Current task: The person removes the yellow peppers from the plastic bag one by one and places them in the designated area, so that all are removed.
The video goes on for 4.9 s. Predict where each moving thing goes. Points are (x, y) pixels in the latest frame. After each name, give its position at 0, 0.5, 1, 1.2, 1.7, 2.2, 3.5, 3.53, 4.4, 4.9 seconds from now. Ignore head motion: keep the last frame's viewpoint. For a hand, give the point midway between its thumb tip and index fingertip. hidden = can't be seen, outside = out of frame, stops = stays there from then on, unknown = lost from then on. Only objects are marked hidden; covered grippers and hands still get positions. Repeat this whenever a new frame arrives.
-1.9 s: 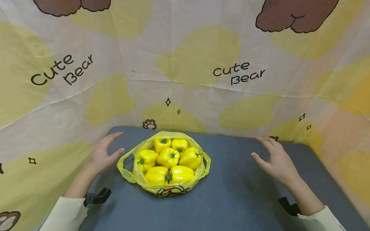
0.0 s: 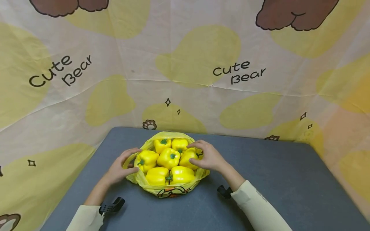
yellow bell pepper: (189, 159) (189, 160) (189, 160) (189, 160) (190, 158) (196, 153) (220, 148) stops
right hand: (187, 154) (186, 156) (187, 157) (186, 157) (188, 154) (193, 150) (220, 145) stops

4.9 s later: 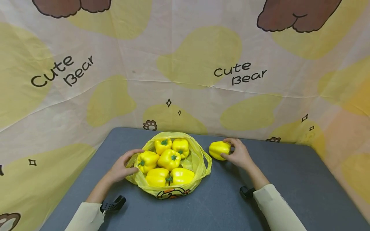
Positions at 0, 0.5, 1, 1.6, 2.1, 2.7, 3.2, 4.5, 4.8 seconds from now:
right hand: (221, 149) (220, 150) (219, 150) (213, 148) (200, 152) (179, 167) (174, 173) (171, 176) (172, 176)

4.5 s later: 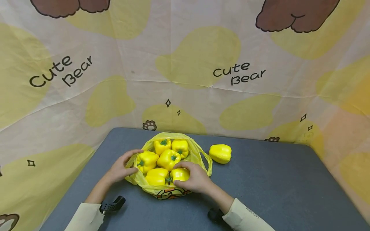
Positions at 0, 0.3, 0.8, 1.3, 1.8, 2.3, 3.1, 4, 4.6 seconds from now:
yellow bell pepper: (182, 176) (182, 176) (183, 174) (184, 171) (186, 168) (196, 159) (222, 150) (243, 151) (246, 155)
right hand: (171, 176) (171, 176) (173, 174) (174, 171) (177, 164) (189, 154) (216, 144) (237, 146) (239, 149)

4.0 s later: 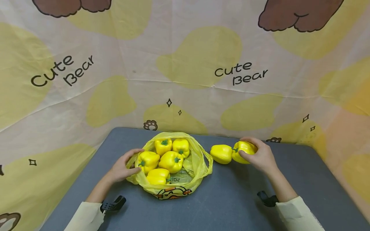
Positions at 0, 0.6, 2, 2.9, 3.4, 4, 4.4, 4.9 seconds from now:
right hand: (239, 147) (241, 149) (236, 152) (236, 150) (230, 146) (212, 144) (198, 146) (180, 152)

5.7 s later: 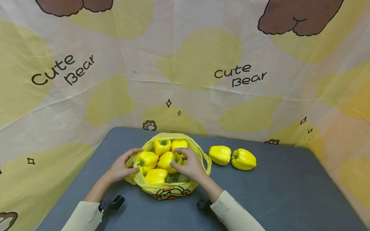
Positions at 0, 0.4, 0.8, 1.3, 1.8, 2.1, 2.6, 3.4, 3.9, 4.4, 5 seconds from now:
yellow bell pepper: (169, 162) (169, 162) (169, 162) (170, 161) (173, 160) (177, 157) (190, 152) (219, 149) (238, 145) (257, 148) (266, 156)
right hand: (169, 158) (167, 158) (165, 158) (167, 158) (171, 155) (176, 153) (190, 148) (220, 144) (239, 143) (258, 146) (269, 153)

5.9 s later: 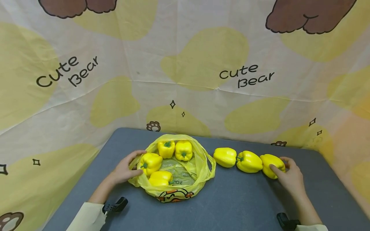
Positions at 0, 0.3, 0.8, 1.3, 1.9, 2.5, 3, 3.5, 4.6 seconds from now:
right hand: (276, 162) (276, 163) (274, 158) (262, 152) (241, 149) (205, 151) (182, 158) (164, 167) (157, 178)

